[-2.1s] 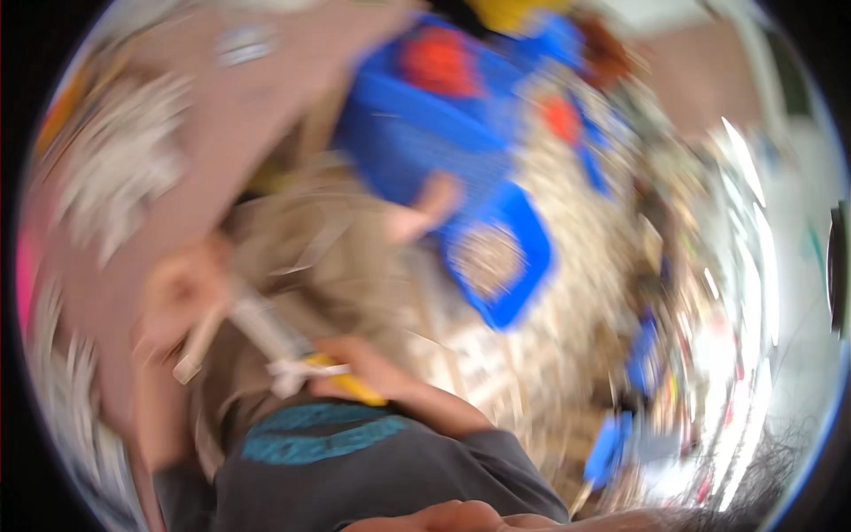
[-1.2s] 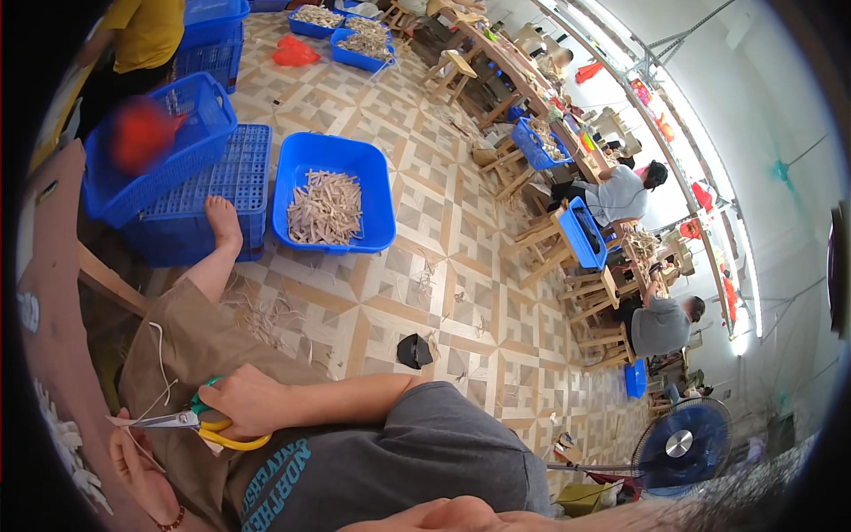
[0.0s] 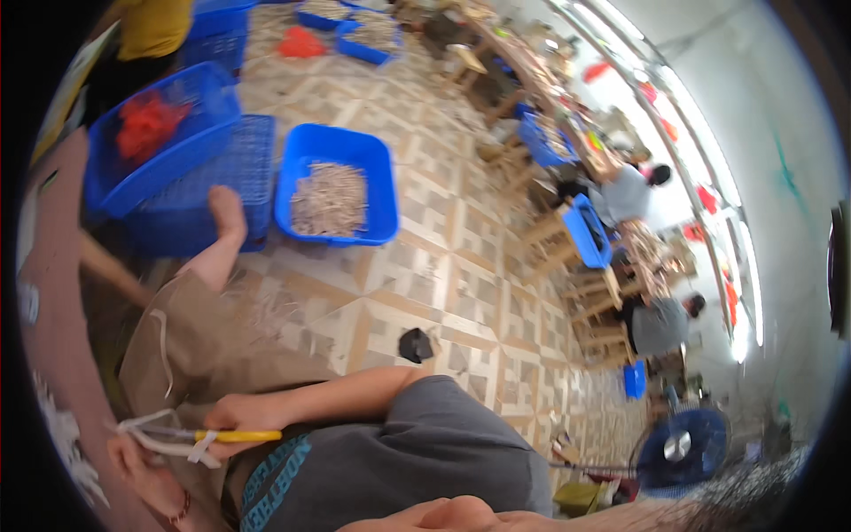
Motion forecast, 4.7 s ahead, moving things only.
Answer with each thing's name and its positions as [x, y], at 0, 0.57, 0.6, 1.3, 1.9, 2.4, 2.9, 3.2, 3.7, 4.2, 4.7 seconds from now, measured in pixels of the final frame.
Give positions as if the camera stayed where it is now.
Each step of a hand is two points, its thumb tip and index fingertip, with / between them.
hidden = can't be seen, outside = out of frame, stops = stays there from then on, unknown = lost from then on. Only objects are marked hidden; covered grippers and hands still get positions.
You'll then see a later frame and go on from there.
yellow and green handled scissors: [199, 435] [209, 400] [207, 399] [211, 398] [227, 390] [226, 392] [219, 387] [219, 395] stops
cream branched sandal strap: [160, 444] [147, 415] [146, 414] [154, 419] [156, 427] [158, 426] [141, 414] [148, 414] [141, 413] [149, 413] [157, 416]
left hand: [125, 441]/[132, 446] [125, 412]/[129, 416] [125, 411]/[129, 414] [137, 411]/[141, 417] [147, 418]/[146, 428] [152, 417]/[150, 425] [132, 411]/[126, 415] [149, 412]/[138, 416] [153, 417]/[140, 419] [160, 420]/[150, 421] [143, 411]/[125, 400]
right hand: [218, 453]/[230, 443] [212, 420]/[221, 416] [210, 418]/[220, 416] [215, 423]/[229, 408] [244, 426]/[239, 393] [239, 426]/[239, 402] [226, 418]/[239, 404] [223, 415]/[240, 405] [223, 419]/[239, 401] stops

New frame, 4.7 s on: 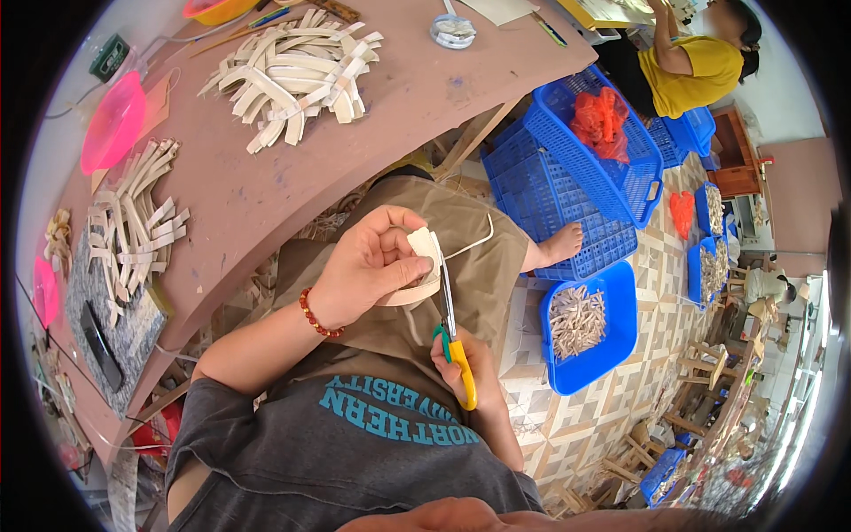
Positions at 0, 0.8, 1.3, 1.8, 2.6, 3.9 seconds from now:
yellow and green handled scissors: [452, 340] [453, 343] [457, 349] [486, 318] [460, 337] [406, 358]
cream branched sandal strap: [424, 286] [425, 299] [424, 304] [198, 220] hidden hidden
cream branched sandal strap: hidden hidden hidden hidden [309, 89] [293, 240]
left hand: [425, 265]/[421, 227] [427, 282]/[412, 245] [428, 290]/[417, 255] [174, 191]/[159, 145] [319, 106]/[293, 119] [348, 274]/[339, 243]
right hand: [437, 367]/[439, 355] [458, 380]/[434, 355] [453, 378]/[443, 372] [493, 335]/[462, 337] [449, 358]/[438, 354] [388, 387]/[390, 366]

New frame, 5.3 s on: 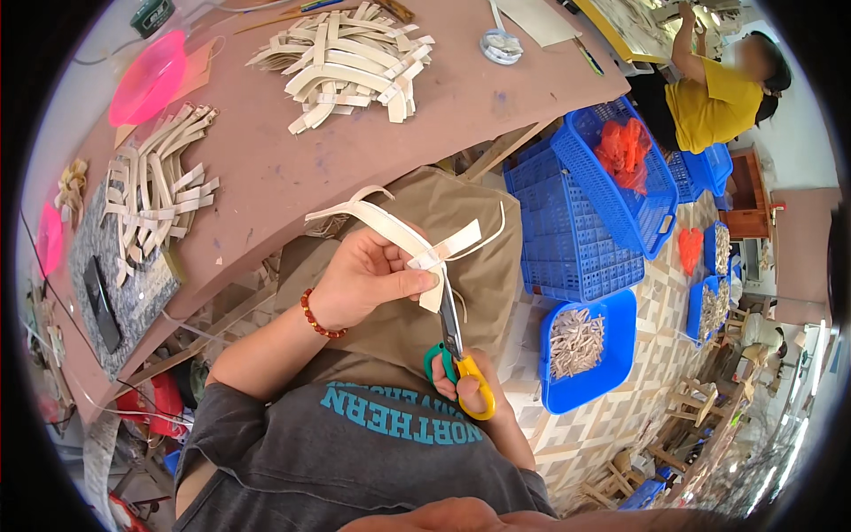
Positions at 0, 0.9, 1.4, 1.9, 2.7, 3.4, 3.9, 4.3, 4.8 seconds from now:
yellow and green handled scissors: [457, 354] [456, 354] [457, 350] [453, 352] [462, 337] stops
cream branched sandal strap: [395, 231] [376, 234] [360, 253] [345, 259] [377, 226] [401, 214] [420, 231] [420, 233] [427, 232]
left hand: [427, 280]/[429, 246] [418, 283]/[444, 268] [411, 290]/[406, 290] [397, 292]/[390, 298] [425, 256]/[424, 222] [424, 250]/[422, 220] [437, 273]/[434, 235] [432, 276]/[431, 236] [434, 266]/[438, 232]
right hand: [442, 380]/[444, 381] [450, 379]/[449, 381] [452, 375]/[451, 374] [444, 383]/[451, 371] [452, 359]/[454, 361] [469, 360]/[455, 366] [475, 364]/[446, 352] [481, 361]/[453, 360] [452, 358]/[457, 358]

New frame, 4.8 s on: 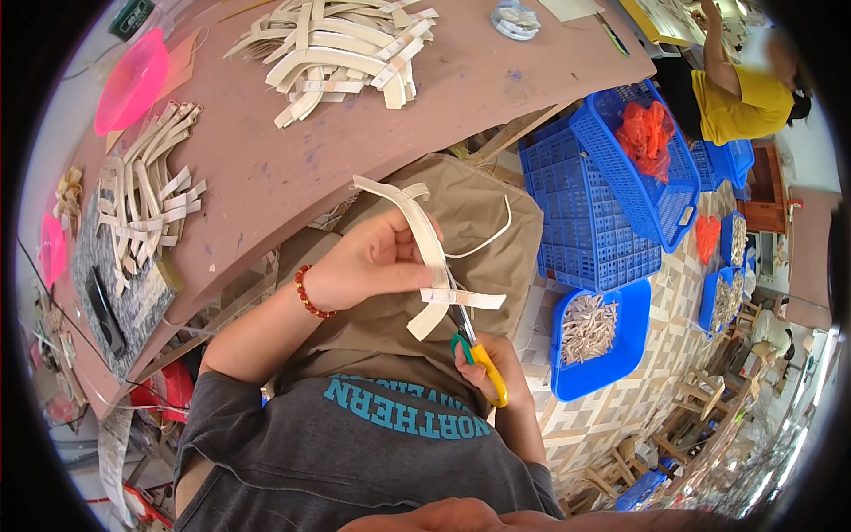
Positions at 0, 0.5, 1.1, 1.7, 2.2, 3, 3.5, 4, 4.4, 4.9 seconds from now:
yellow and green handled scissors: [471, 342] [465, 341] [461, 340] [458, 335] [461, 336] [456, 335] stops
cream branched sandal strap: [427, 239] [433, 243] [430, 252] [436, 249] [440, 261] [431, 268] [423, 278] [416, 287] [420, 288] [417, 294]
left hand: [434, 278]/[439, 239] [431, 269]/[441, 236] [431, 284]/[446, 249] [425, 246]/[439, 226] [435, 266]/[451, 238] [424, 250]/[433, 227] [418, 263]/[415, 254] [408, 271]/[400, 272] [413, 274]/[404, 273] [411, 286]/[404, 285]
right hand: [455, 367]/[461, 363] [457, 366]/[446, 358] [452, 360]/[443, 354] [451, 354]/[441, 346] [459, 357]/[435, 351] [459, 366]/[438, 351] [433, 366]/[444, 353] [424, 374]/[453, 339] [425, 372]/[463, 332] [425, 375]/[460, 344]

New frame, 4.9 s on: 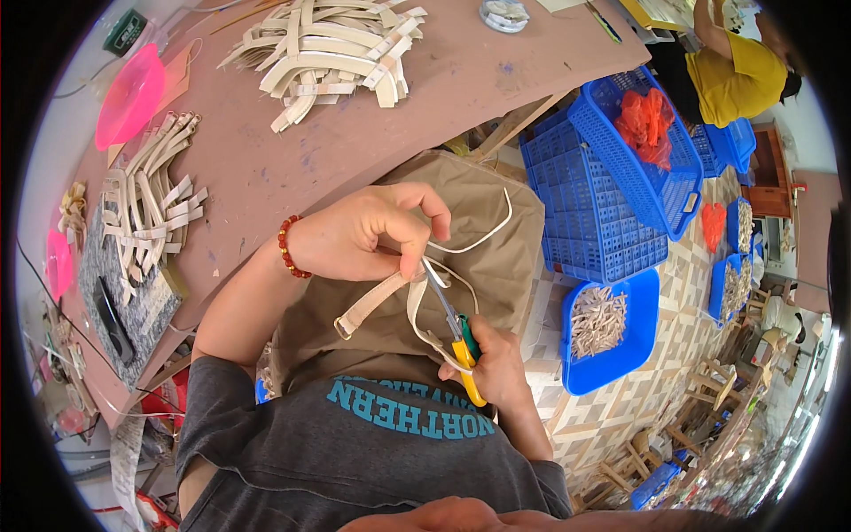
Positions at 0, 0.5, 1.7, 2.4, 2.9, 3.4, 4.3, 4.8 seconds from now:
yellow and green handled scissors: [457, 335] [469, 324] [470, 341] [469, 339] [500, 307] [487, 307] [482, 305] [485, 289]
cream branched sandal strap: [416, 289] [442, 265] [422, 295] [418, 306] [350, 254] [316, 233] [273, 237] hidden
left hand: [410, 281]/[402, 280] [441, 243]/[436, 202] [433, 279]/[432, 230] [431, 294]/[433, 247] [344, 209]/[394, 180] [333, 182]/[383, 152] [267, 179]/[288, 151] [223, 121]/[228, 110]
right hand: [430, 371]/[465, 339] [440, 353]/[463, 338] [488, 380]/[460, 366] [456, 372]/[453, 361] [495, 328]/[472, 329] [481, 323]/[467, 325] [472, 321]/[462, 318] [462, 307]/[463, 303]

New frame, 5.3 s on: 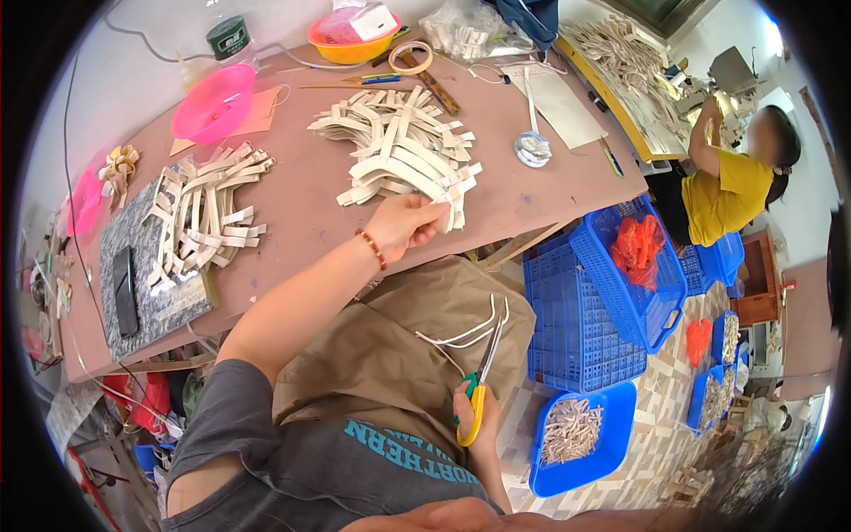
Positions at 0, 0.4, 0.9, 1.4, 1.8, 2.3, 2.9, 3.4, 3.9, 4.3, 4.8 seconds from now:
yellow and green handled scissors: [479, 383] [461, 374] [450, 384] [451, 388] [451, 394] [454, 397] [456, 404] [454, 403] stops
cream branched sandal strap: [399, 185] [387, 213] [405, 267] [413, 277] [419, 278] [419, 282] [425, 289] [429, 294] [436, 299] stops
left hand: [444, 206]/[438, 216] [417, 243]/[420, 240] [438, 311]/[438, 294] [439, 323]/[443, 304] [435, 316]/[443, 302] [434, 316]/[441, 310] [435, 332]/[446, 324] [432, 343]/[447, 334] [437, 333]/[450, 317] [441, 331]/[453, 311] [436, 336]/[449, 317]
right hand: [456, 394]/[460, 394] [448, 392]/[440, 384] [456, 414]/[430, 397] [463, 418]/[430, 402] [453, 415]/[433, 415] [470, 423]/[437, 419] [459, 430]/[441, 427] [465, 429]/[439, 428] [445, 420]/[443, 423] [468, 426]/[432, 412] [460, 427]/[438, 418]

